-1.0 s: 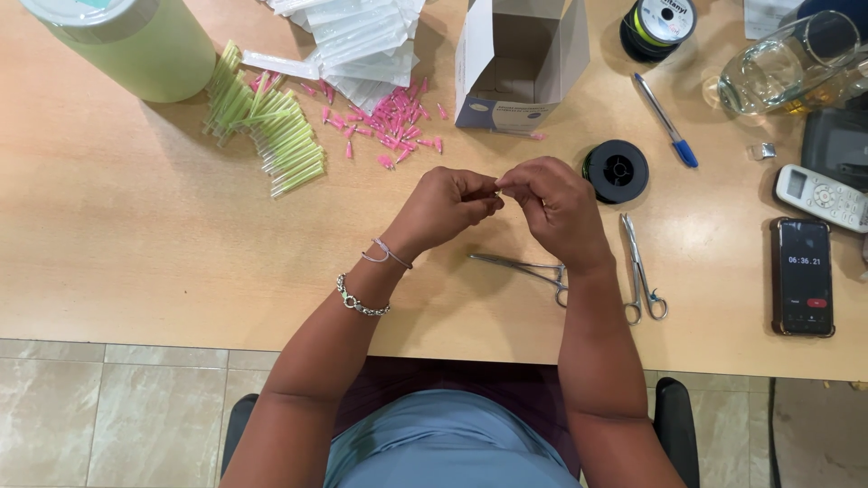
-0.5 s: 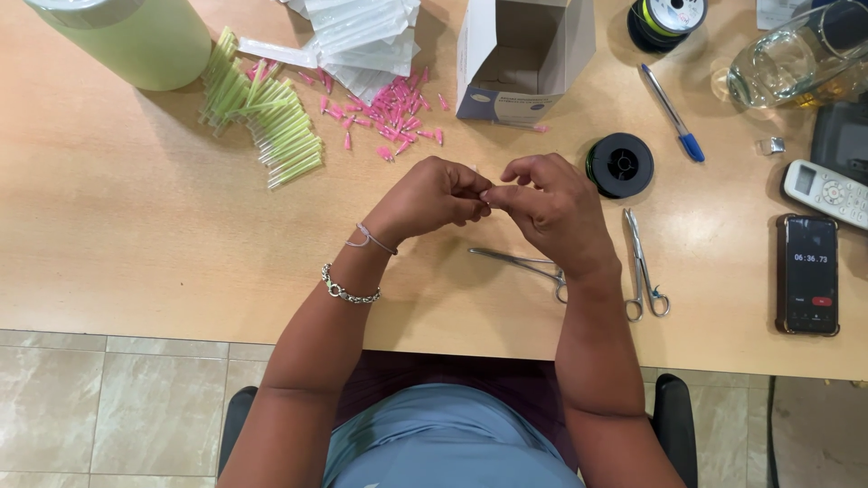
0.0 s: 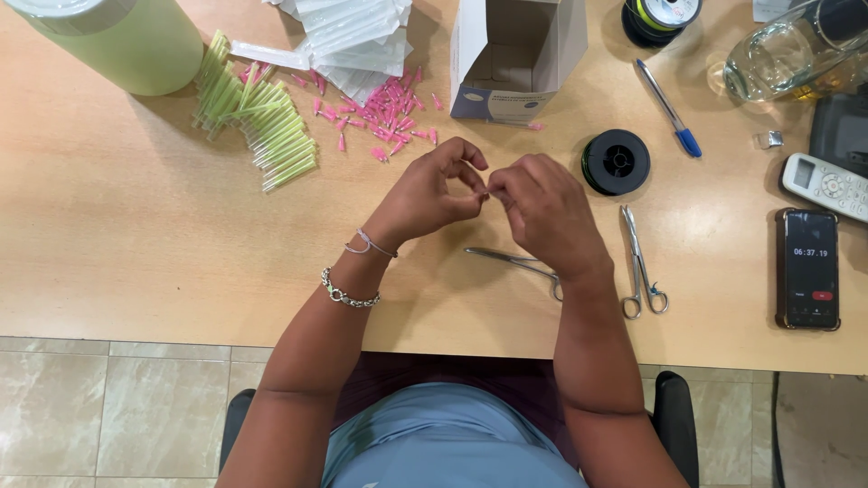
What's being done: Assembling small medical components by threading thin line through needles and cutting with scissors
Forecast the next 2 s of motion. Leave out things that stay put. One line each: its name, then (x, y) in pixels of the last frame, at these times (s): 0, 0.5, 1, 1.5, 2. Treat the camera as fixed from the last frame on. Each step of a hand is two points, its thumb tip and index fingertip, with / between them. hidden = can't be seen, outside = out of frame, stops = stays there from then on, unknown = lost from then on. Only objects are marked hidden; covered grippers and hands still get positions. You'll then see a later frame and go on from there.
thin yellow-green line: (488, 194) (503, 178) (505, 176) (496, 175) (488, 173)
left hand: (480, 202)/(484, 172) (490, 180)/(497, 172) (488, 181)/(493, 176) (487, 185)/(487, 186) (485, 178)/(492, 175)
right hand: (493, 187)/(496, 187) (516, 171)/(517, 175) (518, 171)/(518, 174) (475, 200)/(480, 159) (490, 177)/(490, 175)

